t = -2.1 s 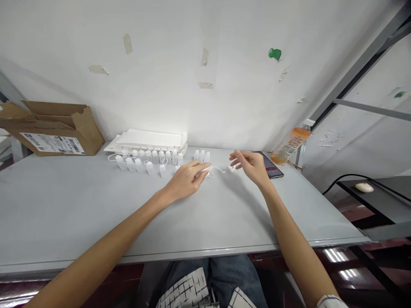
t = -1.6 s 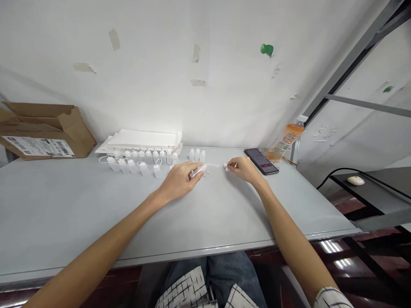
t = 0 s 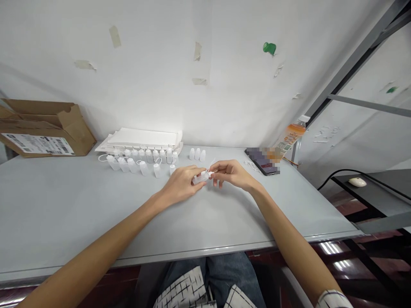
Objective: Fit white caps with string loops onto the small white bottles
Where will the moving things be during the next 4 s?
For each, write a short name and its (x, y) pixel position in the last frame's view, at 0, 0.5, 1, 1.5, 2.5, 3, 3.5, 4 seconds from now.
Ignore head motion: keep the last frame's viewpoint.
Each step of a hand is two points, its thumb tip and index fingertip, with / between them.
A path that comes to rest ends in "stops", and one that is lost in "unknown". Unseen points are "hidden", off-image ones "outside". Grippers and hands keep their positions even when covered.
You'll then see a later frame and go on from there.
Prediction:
left hand: (205, 181)/(207, 177) (206, 179)/(208, 176) (204, 176)/(207, 172) (203, 174)/(206, 170) (204, 176)/(208, 171) (209, 178)/(209, 184) (209, 184)/(211, 187) (208, 180)/(210, 174)
right hand: (211, 176)/(209, 176) (210, 174)/(210, 178) (209, 165)/(210, 172) (209, 165)/(209, 178) (208, 166)/(213, 182) (209, 165)/(220, 179) (206, 168)/(221, 183) (212, 163)/(225, 178)

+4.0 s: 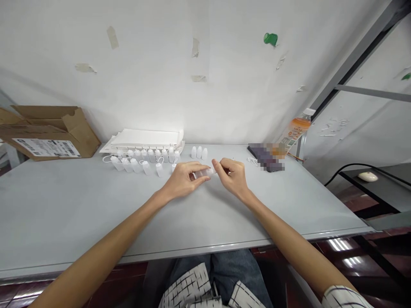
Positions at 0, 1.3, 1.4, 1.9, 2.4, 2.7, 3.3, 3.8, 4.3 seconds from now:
small white bottle: (204, 173) (201, 168) (199, 169) (196, 169) stops
small white cap: (211, 171) (207, 163) (205, 164) (201, 164) (202, 168) stops
left hand: (211, 178)/(212, 172) (210, 171)/(209, 166) (208, 170)/(207, 166) (202, 170)/(205, 163) (202, 172)/(205, 168) (206, 169)/(207, 172) stops
right hand: (214, 161)/(227, 176) (222, 153)/(222, 160) (219, 155)/(219, 163) (218, 159)/(217, 165) (217, 163)/(213, 164) (215, 161)/(213, 163) (212, 163)/(210, 166) stops

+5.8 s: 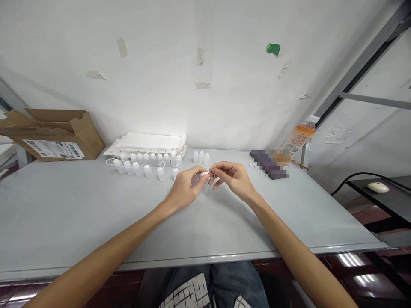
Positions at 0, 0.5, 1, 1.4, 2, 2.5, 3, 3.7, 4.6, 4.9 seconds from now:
small white bottle: (198, 177) (198, 179) (202, 171) (226, 158) (225, 178) (221, 178) (214, 178) (211, 179) (191, 174) (190, 175)
small white cap: (205, 174) (204, 176) (210, 170) (234, 155) (228, 171) (225, 173) (215, 172) (211, 175) (191, 171) (191, 171)
white string loop: (211, 175) (209, 178) (214, 171) (239, 157) hidden hidden hidden hidden hidden hidden
small white bottle with looped cap: (204, 178) (204, 178) (204, 178) (204, 178) (204, 178) (202, 178) (205, 178) (204, 179) (184, 175) (184, 175)
left hand: (209, 175)/(211, 179) (207, 176)/(208, 182) (205, 168)/(210, 172) (205, 184)/(208, 180) (199, 180)/(210, 169) (203, 181)/(206, 175) (204, 180)/(210, 171) (209, 186)/(209, 163) (166, 142)/(172, 140) (170, 148)/(178, 146)
right hand: (213, 169)/(209, 174) (209, 173)/(206, 178) (215, 167)/(212, 171) (240, 154)/(237, 158) (230, 169)/(228, 176) (226, 170)/(223, 176) (214, 173)/(212, 172) (209, 181)/(206, 176) (184, 181)/(185, 170) (209, 157)/(211, 150)

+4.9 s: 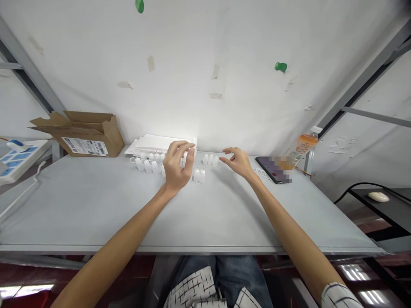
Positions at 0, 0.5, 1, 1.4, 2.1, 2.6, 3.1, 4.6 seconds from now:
small white bottle: (215, 162) (220, 166) (219, 182) stops
white string loop: hidden hidden hidden (259, 170) (244, 172) (227, 179) (226, 181) (230, 181)
left hand: (192, 150)/(197, 149) (225, 188)/(227, 189) (227, 187)/(222, 187) (227, 187)/(226, 188) (225, 185)/(226, 186) (223, 186)/(224, 182) (222, 187)/(228, 190) (226, 185)/(225, 192)
right hand: (219, 160)/(220, 154) (223, 164)/(224, 164) (234, 169)/(230, 169) (262, 169)/(260, 166) (245, 169)/(243, 169) (228, 181)/(225, 183) (226, 183)/(222, 183) (226, 184)/(226, 183)

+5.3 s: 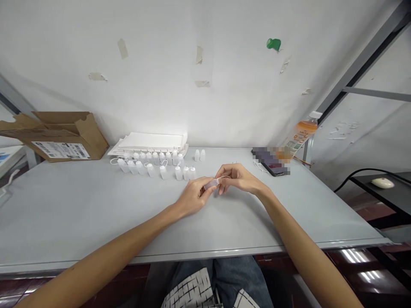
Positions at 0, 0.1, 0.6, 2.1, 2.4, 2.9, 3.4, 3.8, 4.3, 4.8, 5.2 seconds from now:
small white bottle: (211, 185) (211, 184) (211, 181) (207, 179) stops
left hand: (215, 186)/(217, 181) (215, 186)/(217, 181) (212, 185)/(215, 179) (211, 179)/(214, 175) (211, 179)/(214, 175) (212, 177)/(212, 169) (212, 179)/(213, 180) (208, 180)/(213, 178) (212, 180)/(215, 175) (211, 179)/(213, 175) (210, 178)/(214, 175)
right hand: (216, 182)/(218, 182) (217, 182)/(219, 181) (216, 178)/(220, 178) (215, 178)/(214, 174) (213, 178)/(213, 175) (213, 175)/(212, 173) (212, 177)/(212, 176) (214, 180)/(215, 177) (216, 177)/(216, 175) (214, 176)/(212, 172) (212, 177)/(208, 177)

